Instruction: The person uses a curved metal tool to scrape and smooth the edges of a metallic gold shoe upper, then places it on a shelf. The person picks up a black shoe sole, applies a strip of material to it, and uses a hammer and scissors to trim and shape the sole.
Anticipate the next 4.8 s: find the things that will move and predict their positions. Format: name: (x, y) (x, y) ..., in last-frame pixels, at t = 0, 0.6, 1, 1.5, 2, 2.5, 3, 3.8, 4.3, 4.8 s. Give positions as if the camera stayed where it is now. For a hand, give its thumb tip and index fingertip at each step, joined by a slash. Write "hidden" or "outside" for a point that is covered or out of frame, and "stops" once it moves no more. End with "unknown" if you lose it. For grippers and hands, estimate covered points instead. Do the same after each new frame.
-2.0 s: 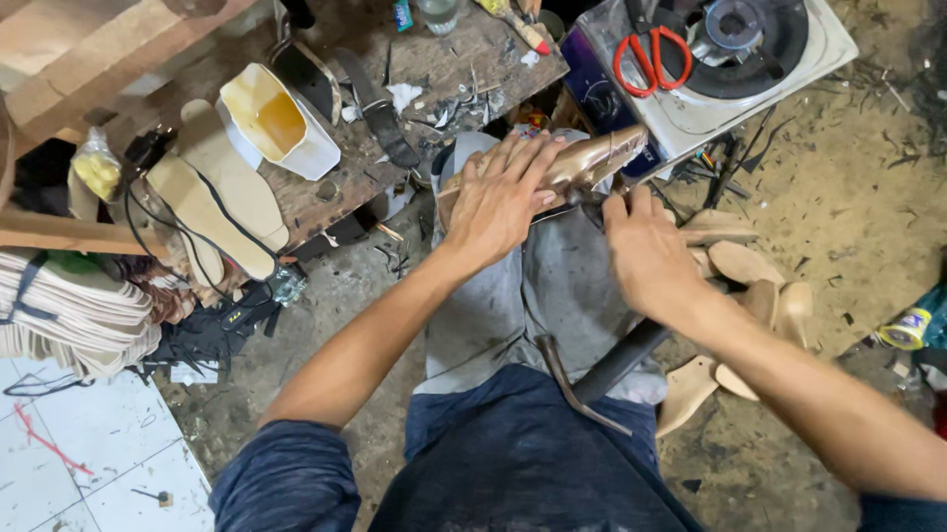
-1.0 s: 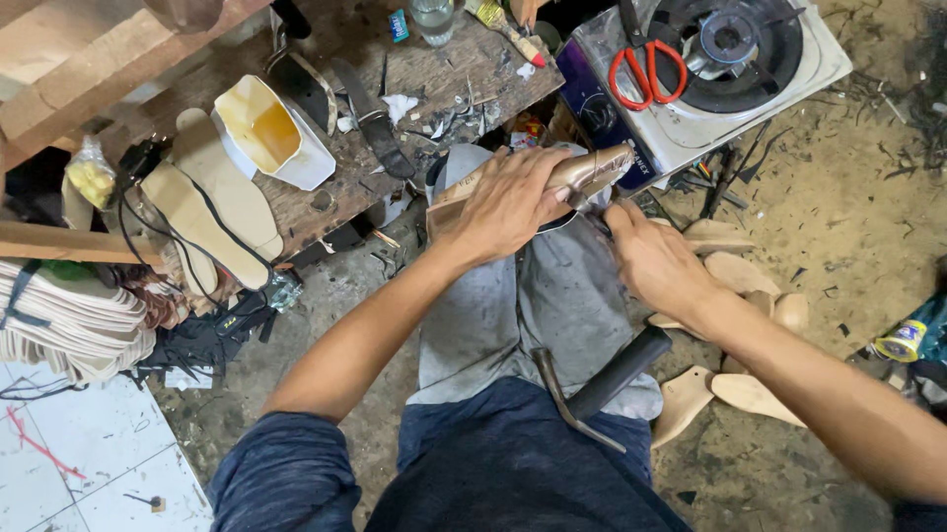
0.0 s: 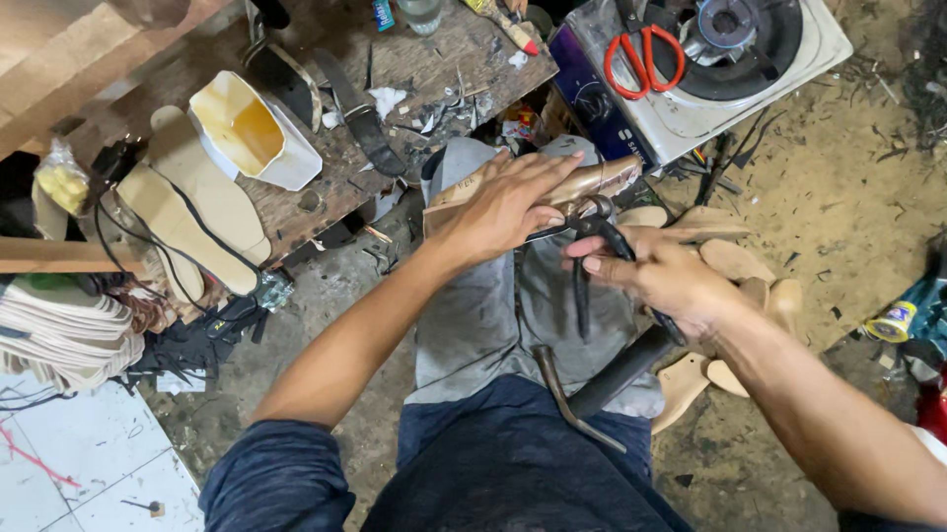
metallic gold shoe on a wooden last: (539, 192) (545, 185) (560, 198) (583, 198) (572, 202) (586, 188) (576, 187) (569, 180) (568, 180) (581, 175)
black lasting pincers: (604, 259) (605, 232) (625, 239) (589, 368) stops
black-handled cobbler's hammer: (610, 378) (610, 378) (610, 378) (610, 378) (618, 418) (775, 283) (709, 287) (596, 249) (600, 239) (577, 240)
left hand: (559, 214)/(578, 149) (560, 206)/(584, 141) (584, 207)/(596, 155) (618, 195)/(621, 162) (616, 204)/(615, 166) (574, 219)/(606, 142) (570, 219)/(597, 148) (547, 216)/(539, 134) (518, 208)/(509, 160) (525, 200)/(519, 153)
right hand: (589, 269)/(578, 259) (608, 250)/(615, 233) (631, 252)/(641, 234) (631, 379)/(615, 345) (676, 422)/(638, 383) (745, 300)/(755, 281) (688, 245)/(697, 233) (598, 249)/(615, 238) (594, 248)/(608, 240) (575, 248)/(587, 239)

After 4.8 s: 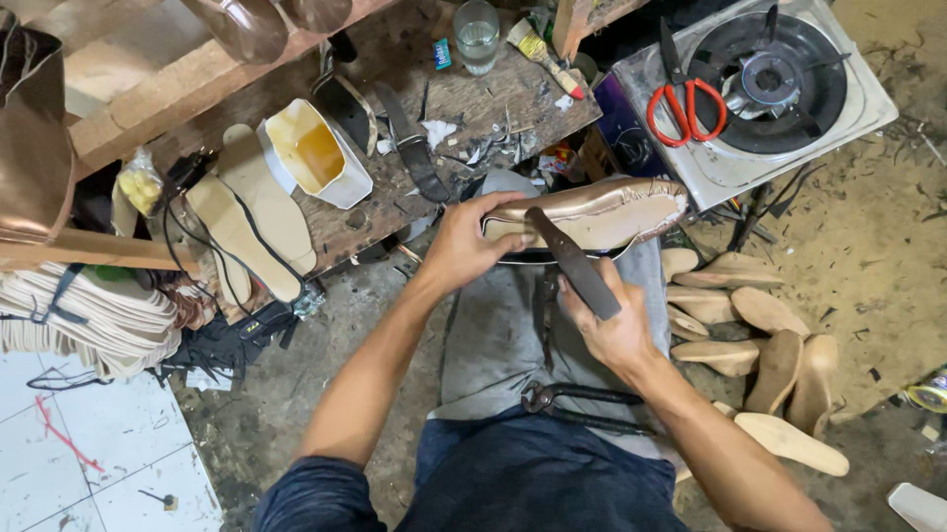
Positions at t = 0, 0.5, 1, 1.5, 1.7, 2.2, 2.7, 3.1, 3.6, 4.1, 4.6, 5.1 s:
metallic gold shoe on a wooden last: (583, 219) (585, 216) (576, 222) (574, 221) (574, 225) (573, 228) (576, 227) (571, 225) (573, 231) (584, 255) stops
black-handled cobbler's hammer: (586, 278) (619, 300) (640, 281) (636, 272) (663, 257) (686, 251) (722, 296) (714, 261) (752, 259) (725, 308) (639, 306) (707, 293)
left hand: (526, 240)/(522, 193) (528, 242)/(522, 197) (525, 240)/(519, 197) (523, 242)/(515, 197) (521, 246)/(514, 201) (520, 250)/(513, 205) (521, 249)/(514, 203) (521, 249)/(514, 204) (523, 262)/(519, 201) (571, 300)/(606, 216) stops
right hand: (574, 291)/(587, 283) (576, 291)/(594, 278) (615, 285)/(623, 277) (605, 282)/(610, 276) (628, 276)/(639, 269) (652, 261)/(655, 273) (650, 281)/(655, 281) (661, 272)/(664, 276) (689, 272)/(699, 277) (701, 313)/(727, 288) (669, 334)/(690, 296) (697, 306)/(715, 298)

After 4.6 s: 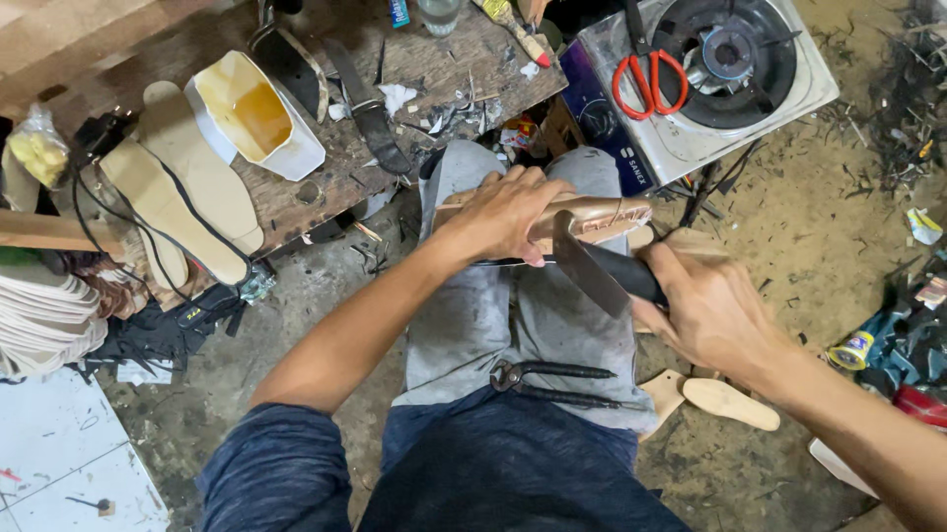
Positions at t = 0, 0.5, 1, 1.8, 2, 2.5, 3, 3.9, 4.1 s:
metallic gold shoe on a wooden last: (545, 225) (542, 228) (539, 232) (508, 189) (540, 173) (542, 189) (549, 198) (542, 180) (539, 182)
black lasting pincers: (550, 381) (550, 381) (550, 381) (550, 381) (516, 377) (530, 312) (549, 282) (551, 237) (590, 257)
black-handled cobbler's hammer: (614, 273) (679, 256) (603, 412) (586, 407) stops
left hand: (535, 269)/(572, 193) (535, 267)/(570, 193) (473, 275)/(472, 218) (497, 231)/(488, 188) (523, 211)/(520, 158) (510, 181)/(517, 166) (514, 232)/(527, 203) (539, 187)/(539, 158) (544, 195)/(545, 157)
right hand: (631, 304)/(651, 266) (657, 276)/(674, 267) (618, 384)/(632, 359) (512, 341)/(522, 298) (510, 387)/(514, 366) (524, 296)/(511, 300) (541, 288)/(543, 274) (538, 252)/(557, 247) (562, 247)/(562, 238)

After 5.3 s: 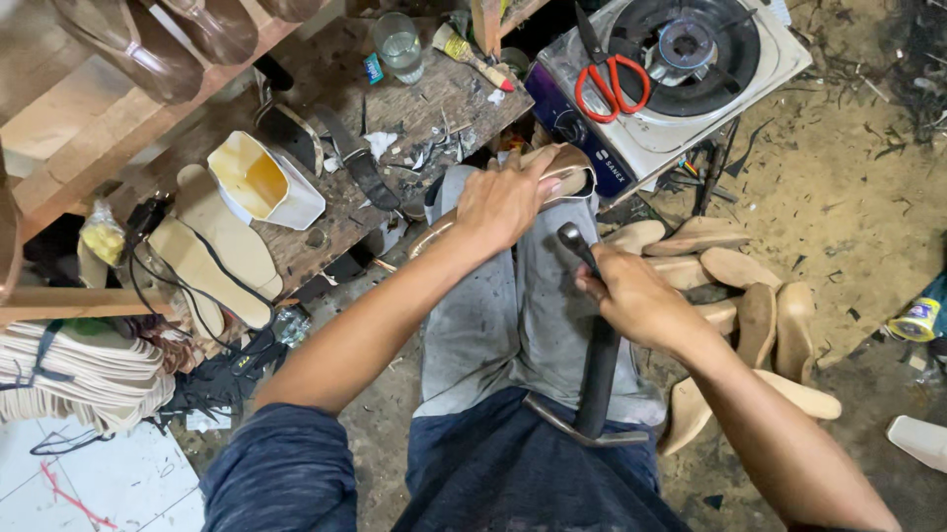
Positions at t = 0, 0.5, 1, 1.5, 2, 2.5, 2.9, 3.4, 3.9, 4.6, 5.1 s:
metallic gold shoe on a wooden last: (515, 195) (528, 210) (525, 203) (519, 202) (519, 204) (523, 202) (525, 203) (523, 201) (523, 198) (549, 218) (546, 215)
black lasting pincers: (584, 259) (536, 300) (520, 272) (507, 277) (504, 279) (511, 283) (514, 279) (512, 275) (508, 407) stops
black-handled cobbler's hammer: (596, 387) (596, 387) (596, 387) (596, 387) (596, 387) (596, 387) (596, 387) (596, 387) (594, 411) (709, 419) (534, 304)
left hand: (554, 186)/(551, 145) (488, 275)/(490, 212) (485, 273)/(491, 214) (469, 276)/(487, 212) (470, 263)/(479, 205) (477, 244)/(481, 200) (479, 248)/(485, 199) (492, 235)/(494, 191) (498, 226)/(492, 183) (501, 270)/(499, 227) (499, 269)/(496, 227)
right hand: (583, 280)/(595, 271) (529, 307)/(519, 300) (516, 297)/(525, 287) (516, 297)/(526, 285) (525, 292)/(525, 281) (534, 288)/(533, 273) (531, 291)/(534, 273) (524, 282)/(529, 271) (591, 405)/(559, 371) (649, 379)/(618, 330) (548, 308)/(555, 279)

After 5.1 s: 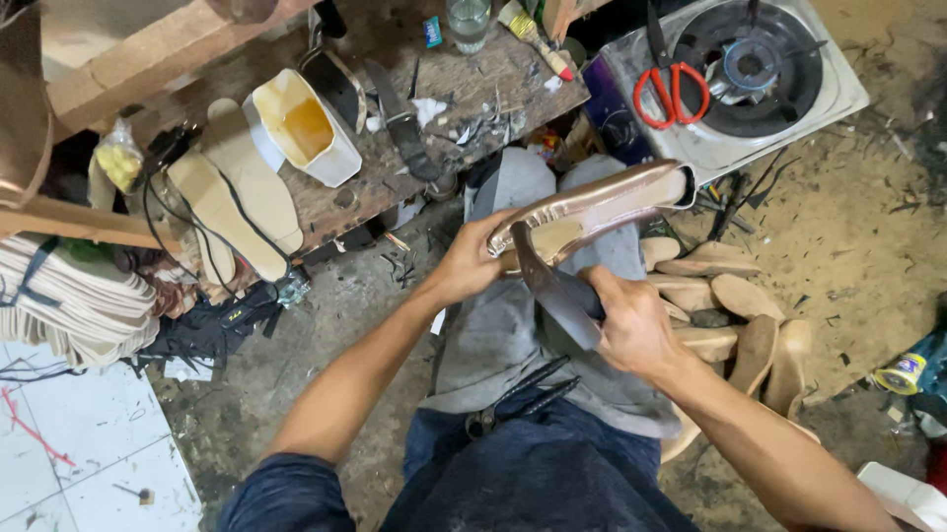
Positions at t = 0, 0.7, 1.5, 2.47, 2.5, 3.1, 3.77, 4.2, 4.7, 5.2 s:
metallic gold shoe on a wooden last: (587, 210) (586, 216) (573, 221) (571, 204) (570, 202) (576, 191) (572, 197) (574, 223) (578, 221) (571, 237)
black-handled cobbler's hammer: (570, 296) (628, 273) (681, 242) (653, 262) (652, 262) (622, 267) (636, 264) (687, 267) (690, 282) (692, 283)
left hand: (530, 257)/(533, 214) (526, 258)/(531, 221) (519, 263)/(524, 226) (509, 220)/(514, 191) (510, 206)/(515, 190) (568, 249)/(579, 214) (560, 175)/(565, 137) (563, 272)/(596, 203) (567, 266)/(595, 195) (577, 265)/(581, 197)
right hand: (576, 302)/(589, 275) (607, 286)/(622, 282) (663, 267)/(676, 255) (612, 295)/(624, 295) (609, 296)/(621, 295) (582, 305)/(594, 304) (602, 296)/(603, 284) (657, 296)/(689, 260) (662, 299)/(679, 288) (658, 301)/(678, 284)

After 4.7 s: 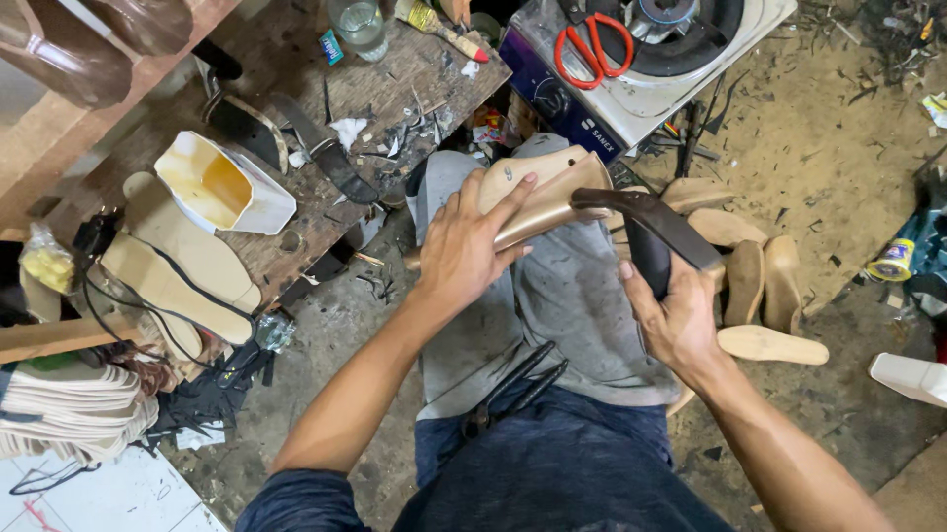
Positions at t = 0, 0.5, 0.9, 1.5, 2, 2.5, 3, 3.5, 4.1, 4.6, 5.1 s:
metallic gold shoe on a wooden last: (524, 204) (521, 223) (507, 217) (511, 214) (520, 217) (522, 209) (543, 207) (554, 260) (528, 270) (531, 266) (509, 259)
black-handled cobbler's hammer: (648, 239) (648, 242) (590, 243) (601, 231) (626, 269) (604, 292) (616, 383) stops
left hand: (526, 251)/(533, 175) (532, 251)/(522, 179) (515, 237)/(504, 179) (485, 264)/(479, 200) (494, 267)/(488, 206) (491, 264)/(484, 207) (558, 284)/(513, 196) (559, 263)/(534, 183) (539, 283)/(505, 217) (546, 275)/(512, 210) (528, 265)/(490, 189)
right hand: (625, 264)/(641, 247) (621, 268)/(637, 245) (574, 262)/(590, 251) (570, 258)/(581, 243) (579, 286)/(586, 268) (556, 298)/(561, 294) (624, 376)/(619, 350) (572, 214)/(577, 157) (531, 246)/(515, 207) (537, 226)/(528, 195) (507, 214)/(501, 182)

